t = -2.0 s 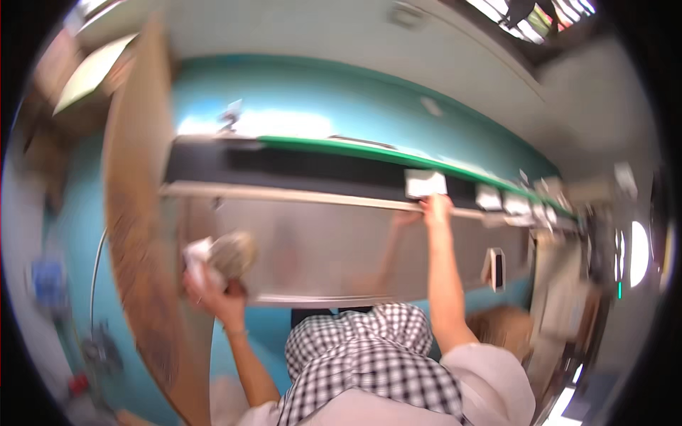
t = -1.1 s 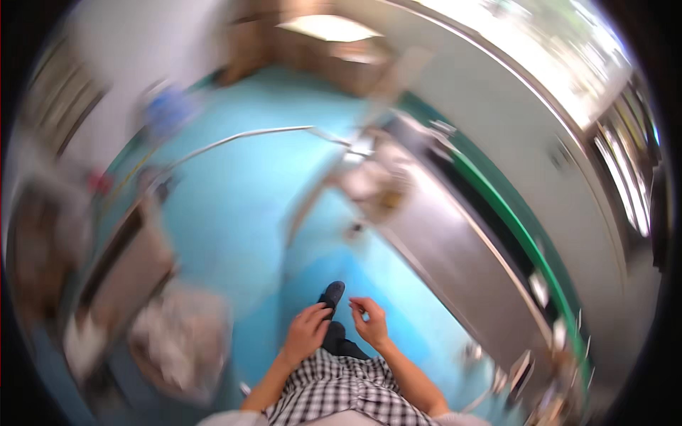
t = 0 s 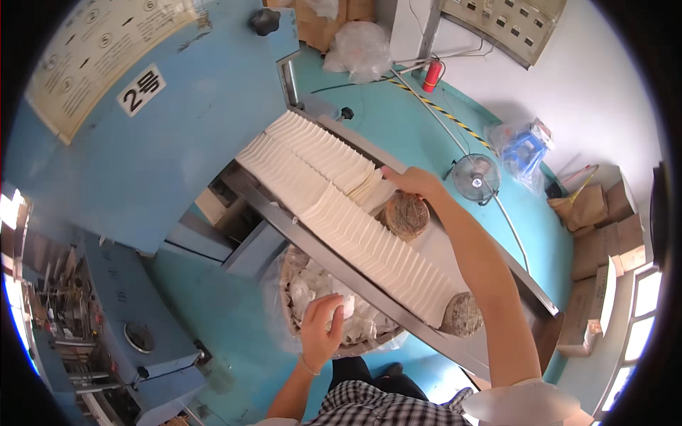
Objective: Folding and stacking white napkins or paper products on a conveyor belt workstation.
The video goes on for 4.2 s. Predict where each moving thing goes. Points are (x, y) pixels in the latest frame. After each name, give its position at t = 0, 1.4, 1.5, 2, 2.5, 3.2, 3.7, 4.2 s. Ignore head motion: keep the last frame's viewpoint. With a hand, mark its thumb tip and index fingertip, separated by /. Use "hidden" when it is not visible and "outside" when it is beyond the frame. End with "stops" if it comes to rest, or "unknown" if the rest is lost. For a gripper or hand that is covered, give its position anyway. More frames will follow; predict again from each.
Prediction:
grey cylindrical weight: (462, 314) (462, 314) (462, 314) (462, 314) (462, 314) (462, 314) (492, 311) (515, 303)
bunch of loose white napkins: (372, 190) (366, 188) (366, 188) (370, 279) hidden hidden hidden hidden
long stack of white napkins: (410, 282) (410, 282) (410, 282) (410, 282) (410, 282) (410, 282) (410, 282) (405, 312)
left hand: (341, 307)/(341, 298) (343, 172)/(351, 172) (343, 171)/(351, 172) (341, 169)/(349, 172) (344, 176)/(353, 176) (351, 252)/(353, 237) (435, 333)/(446, 315) (389, 297)/(381, 276)
right hand: (383, 169)/(403, 189) (364, 172)/(376, 180) (364, 173)/(375, 180) (384, 262)/(377, 235) (439, 313)/(460, 279) (455, 282)/(469, 250) (468, 332)/(490, 307) (440, 334)/(452, 308)

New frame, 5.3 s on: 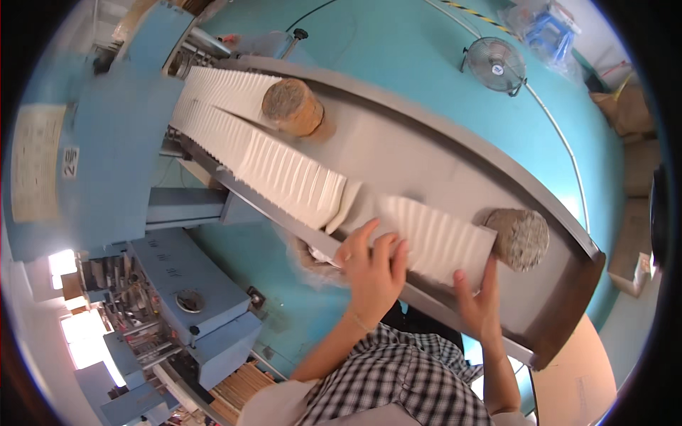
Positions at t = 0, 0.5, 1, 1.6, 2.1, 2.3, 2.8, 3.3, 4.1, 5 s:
long stack of white napkins: (435, 243) (485, 263) (464, 409) outside outside (511, 424) (509, 425) outside outside outside
left hand: (400, 245)/(388, 234) (454, 321)/(425, 277) outside/(478, 416) outside outside outside outside outside outside outside
right hand: (450, 276)/(472, 246) (465, 326)/(511, 309) outside outside outside outside outside outside stops

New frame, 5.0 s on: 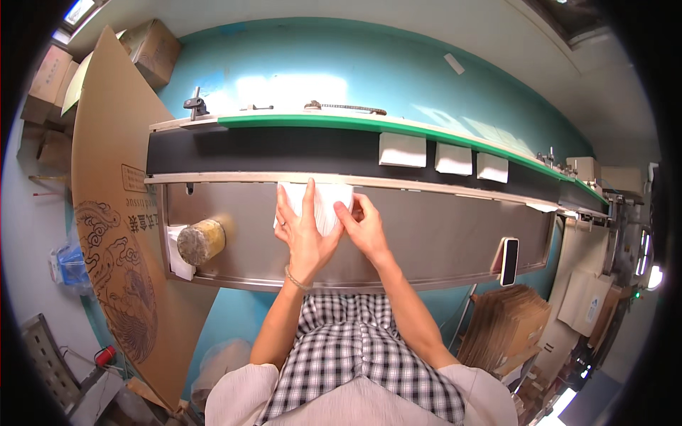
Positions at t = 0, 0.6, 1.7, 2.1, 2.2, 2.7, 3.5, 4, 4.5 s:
long stack of white napkins: (314, 208) (317, 209) (307, 209) (322, 208) (319, 209) (314, 209) (323, 206) (331, 206) (346, 150)
small white napkin bundle: hidden hidden (359, 188) (503, 177) stops
small white napkin bundle: hidden hidden hidden hidden hidden hidden (372, 178) (424, 156) (424, 156)
left hand: (340, 223)/(308, 182) (336, 217)/(290, 182) (328, 225)/(283, 194) (339, 224)/(298, 192) (338, 223)/(297, 191) (329, 222)/(297, 192) (337, 218)/(312, 188) (330, 213)/(320, 184) (316, 224)/(314, 203)
right hand: (347, 201)/(350, 199) (340, 201)/(343, 194) (364, 191)/(365, 183) (338, 201)/(340, 194) (343, 201)/(339, 199) (428, 175)/(436, 177) (383, 183)/(383, 180) (345, 200)/(343, 194) (373, 253)/(373, 246)

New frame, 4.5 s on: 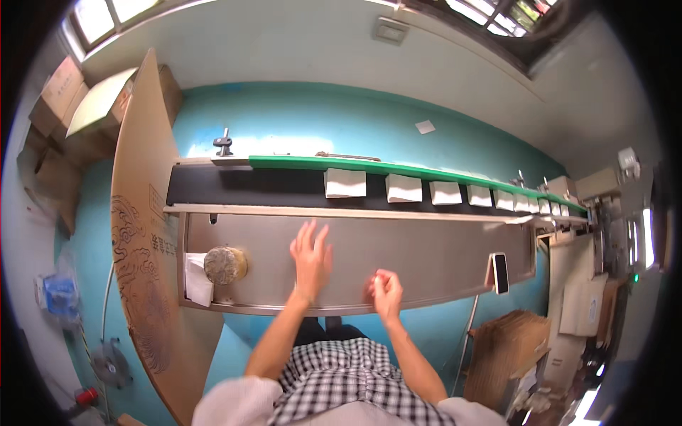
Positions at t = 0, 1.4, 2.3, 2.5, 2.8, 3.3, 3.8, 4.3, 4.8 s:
left hand: (323, 250)/(322, 229) outside outside outside outside outside outside outside outside
right hand: (376, 274)/(374, 269) outside outside outside outside outside outside outside outside

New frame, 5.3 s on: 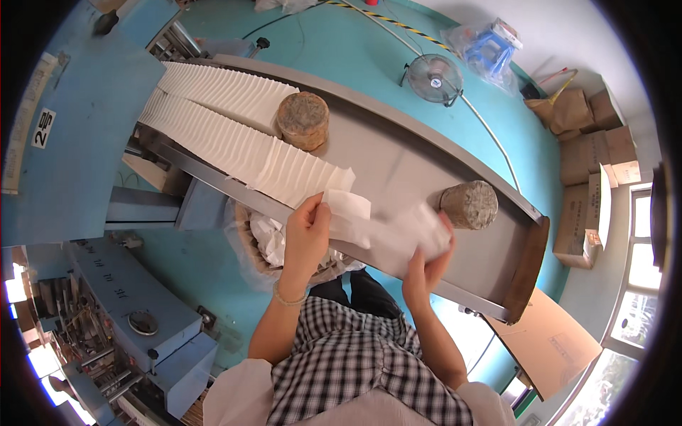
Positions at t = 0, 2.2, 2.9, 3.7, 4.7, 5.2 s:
small white napkin bundle: hidden (379, 214) (484, 382) hidden hidden hidden
thick stack of white napkins: hidden hidden hidden hidden (315, 178) (366, 191)
left hand: (326, 205)/(332, 198) (359, 238)/(368, 236) (430, 196)/(419, 181) (360, 192)/(349, 179) (296, 206)/(281, 190) (360, 221)/(338, 192)
right hand: (399, 248)/(427, 216) (380, 211)/(362, 217) (487, 382)/(490, 374) (450, 325)/(444, 323) (344, 207)/(356, 189) (386, 211)/(403, 194)

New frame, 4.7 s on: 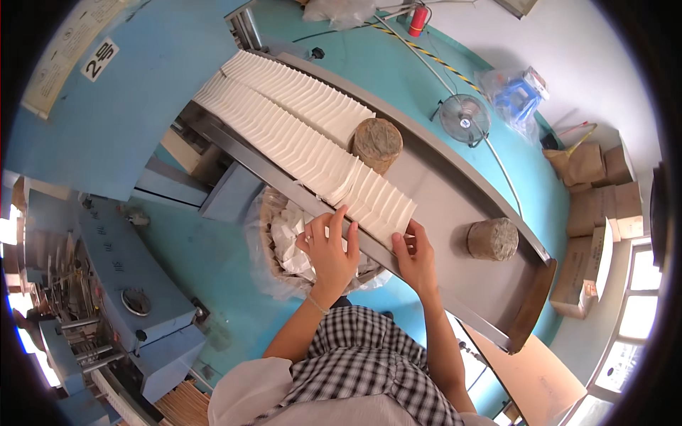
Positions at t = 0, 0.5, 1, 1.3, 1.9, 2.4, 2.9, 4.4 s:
thick stack of white napkins: (375, 204) (416, 224) (466, 311) (466, 397) outside outside stops
left hand: (355, 226)/(345, 210) (410, 248)/(396, 221) (446, 352)/(466, 340) (440, 412)/(464, 418) outside outside outside outside
right hand: (395, 234)/(405, 220) (430, 243)/(442, 231) (470, 330)/(468, 307) (463, 414)/(463, 392) outside outside outside outside

